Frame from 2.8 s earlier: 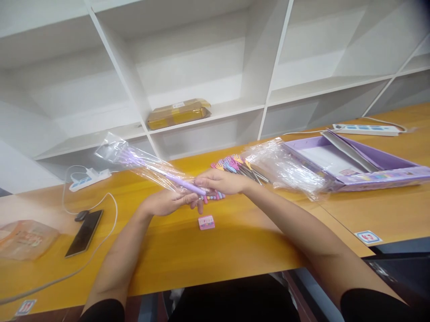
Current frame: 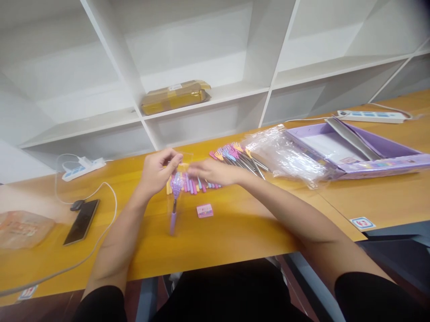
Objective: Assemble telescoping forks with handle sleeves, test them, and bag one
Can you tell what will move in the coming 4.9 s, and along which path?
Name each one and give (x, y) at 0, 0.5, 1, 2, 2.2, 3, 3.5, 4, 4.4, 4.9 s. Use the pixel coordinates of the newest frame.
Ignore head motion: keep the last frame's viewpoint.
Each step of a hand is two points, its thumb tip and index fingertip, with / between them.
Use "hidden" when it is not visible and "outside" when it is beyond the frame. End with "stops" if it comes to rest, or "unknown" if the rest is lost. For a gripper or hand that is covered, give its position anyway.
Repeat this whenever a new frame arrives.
purple telescoping fork: (175, 203) (175, 204) (174, 204) (174, 209) (175, 211) (179, 209) (178, 211) (180, 211) (183, 206) (183, 207)
clear plastic bag: (175, 195) (176, 195) (175, 195) (174, 200) (176, 203) (179, 203) (178, 205) (180, 206) (182, 201) (182, 202)
pink label card: (204, 210) (204, 210) (206, 207) (190, 176) (189, 160) (181, 161) (180, 170) (176, 173) (180, 171) (180, 171)
left hand: (183, 155)/(178, 166) (179, 154)/(175, 167) (179, 153)/(174, 168) (180, 155)/(177, 170) (181, 157)/(181, 174) (173, 152)/(182, 172) (175, 153)/(192, 169) (172, 150)/(194, 153) (161, 148)/(187, 153) (167, 153)/(194, 167)
right hand: (186, 177)/(193, 184) (206, 220)/(207, 207) (205, 215)/(204, 203) (194, 176)/(196, 178) (196, 160)/(193, 160) (195, 162)/(189, 162) (192, 167)/(181, 169) (187, 174)/(180, 175) (177, 184)/(181, 168) (175, 182)/(175, 187)

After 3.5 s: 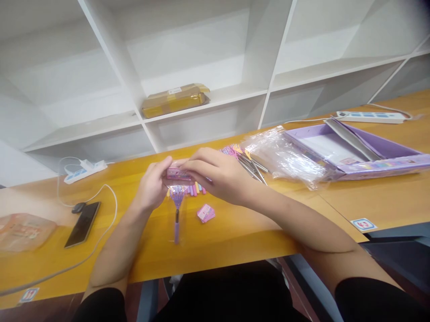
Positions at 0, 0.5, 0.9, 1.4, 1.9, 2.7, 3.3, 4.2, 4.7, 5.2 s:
purple telescoping fork: (177, 213) (179, 213) (182, 208) (183, 209) (182, 213) (183, 207) (186, 199) (187, 197) (184, 198) (182, 191)
clear plastic bag: (177, 207) (179, 207) (181, 203) (182, 204) (181, 208) (183, 201) (185, 195) (185, 193) (183, 195) (178, 180)
pink label card: (177, 174) (174, 176) (175, 174) (176, 175) (175, 179) (176, 165) (180, 169) (176, 168) (173, 174) (167, 155)
left hand: (175, 156)/(191, 172) (171, 153)/(193, 156) (160, 151)/(186, 156) (167, 156)/(192, 169) (173, 168)/(194, 172) (176, 182)/(191, 173) (177, 158)/(175, 173) (182, 174)/(181, 170) (172, 180)/(178, 173) (158, 167)/(162, 153)
right hand: (191, 170)/(180, 171) (186, 177)/(179, 178) (176, 186)/(180, 170) (174, 184)/(175, 189) (174, 184)/(179, 192) (179, 175)/(176, 183) (177, 175)/(187, 187) (178, 171)/(189, 182) (180, 174)/(192, 188) (178, 192)/(182, 186)

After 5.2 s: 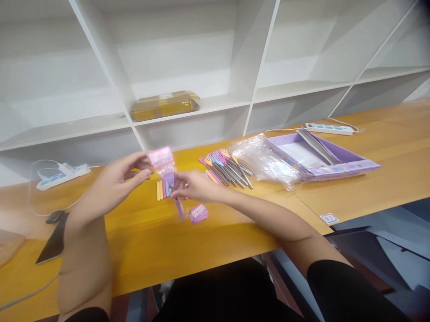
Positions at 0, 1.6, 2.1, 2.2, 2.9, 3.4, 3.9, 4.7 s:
pink telescoping fork: hidden hidden hidden hidden hidden hidden (226, 155) (223, 142)
left hand: (152, 170)/(155, 157) (164, 173)/(168, 166) (162, 174)/(166, 167) (161, 173)/(164, 167) (163, 188)/(160, 184) (164, 189)/(162, 179) (166, 201)/(166, 182) (165, 198)/(167, 181)

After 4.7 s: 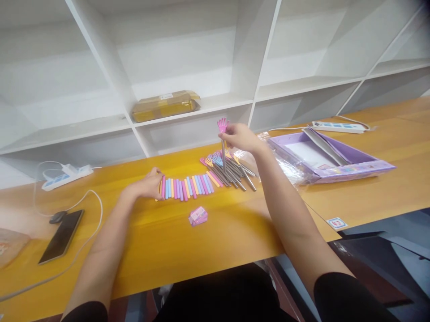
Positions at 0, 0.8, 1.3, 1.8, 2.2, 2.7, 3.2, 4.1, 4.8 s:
pink telescoping fork: (223, 143) (214, 132) (236, 118) (233, 121) (212, 131) (202, 136) (193, 149) (188, 159) (183, 165)
pink handle sleeve: hidden (204, 219) (174, 221) (174, 176) (157, 163) (149, 160) (144, 167) (156, 171) (157, 175)
left hand: (165, 200)/(167, 183) (204, 197)/(208, 185) (166, 223)/(179, 217) (175, 178)/(172, 184) (155, 166)/(164, 163) (144, 165)/(159, 154) (137, 171)/(152, 164) (154, 176)/(164, 170) (160, 176)/(170, 171)
right hand: (221, 135)/(227, 139) (216, 110)/(213, 120) (242, 92)/(240, 111) (244, 88)/(236, 111) (231, 105)/(225, 119) (219, 118)/(215, 127) (204, 141)/(210, 145) (188, 156)/(199, 159) (179, 162)/(189, 167)

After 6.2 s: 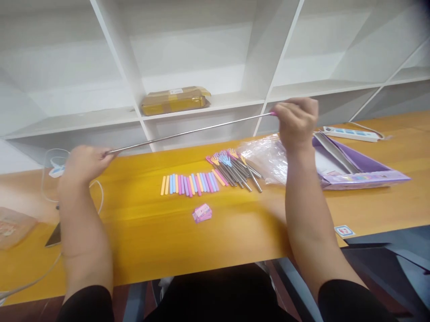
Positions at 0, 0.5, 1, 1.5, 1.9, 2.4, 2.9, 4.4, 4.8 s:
pink telescoping fork: (198, 130) (199, 130) (205, 133) (200, 118) (204, 113) (189, 137) (192, 144) (196, 126) (197, 126)
pink handle sleeve: (105, 153) (113, 149) (114, 150) (82, 131) (84, 131) (129, 138) (148, 146) (101, 142) (108, 141)
right hand: (269, 109)/(263, 116) (272, 116)/(267, 115) (282, 119)/(280, 112) (289, 111)/(290, 111) (294, 101)/(298, 105) (205, 138)/(204, 139) (201, 146)/(199, 147) (279, 107)/(280, 114) (281, 114)/(277, 114)

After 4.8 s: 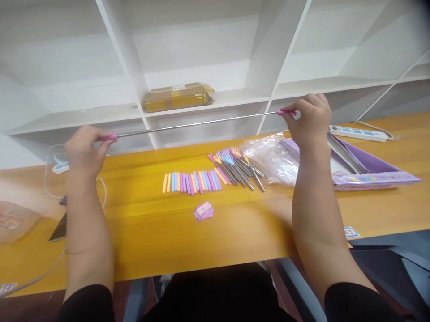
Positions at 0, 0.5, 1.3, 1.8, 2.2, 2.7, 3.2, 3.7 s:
pink telescoping fork: (200, 123) (201, 122) (201, 127) (205, 130) (189, 158) (190, 157) (190, 160) (186, 165)
pink handle sleeve: (110, 137) (109, 136) (132, 141) (148, 145) (180, 160) (177, 160) hidden hidden
left hand: (116, 136)/(110, 138) (114, 135)/(110, 138) (135, 141)/(131, 143) (150, 145)/(148, 149) (183, 160)/(183, 163) (179, 162)/(181, 161) (183, 165)/(183, 164) (172, 168)/(168, 173)
right hand: (286, 111)/(282, 112) (285, 109)/(285, 109) (265, 114)/(262, 119) (256, 113)/(253, 118) (203, 153)/(199, 161) (197, 157)/(201, 160) (203, 155)/(198, 160) (198, 166)/(200, 169)

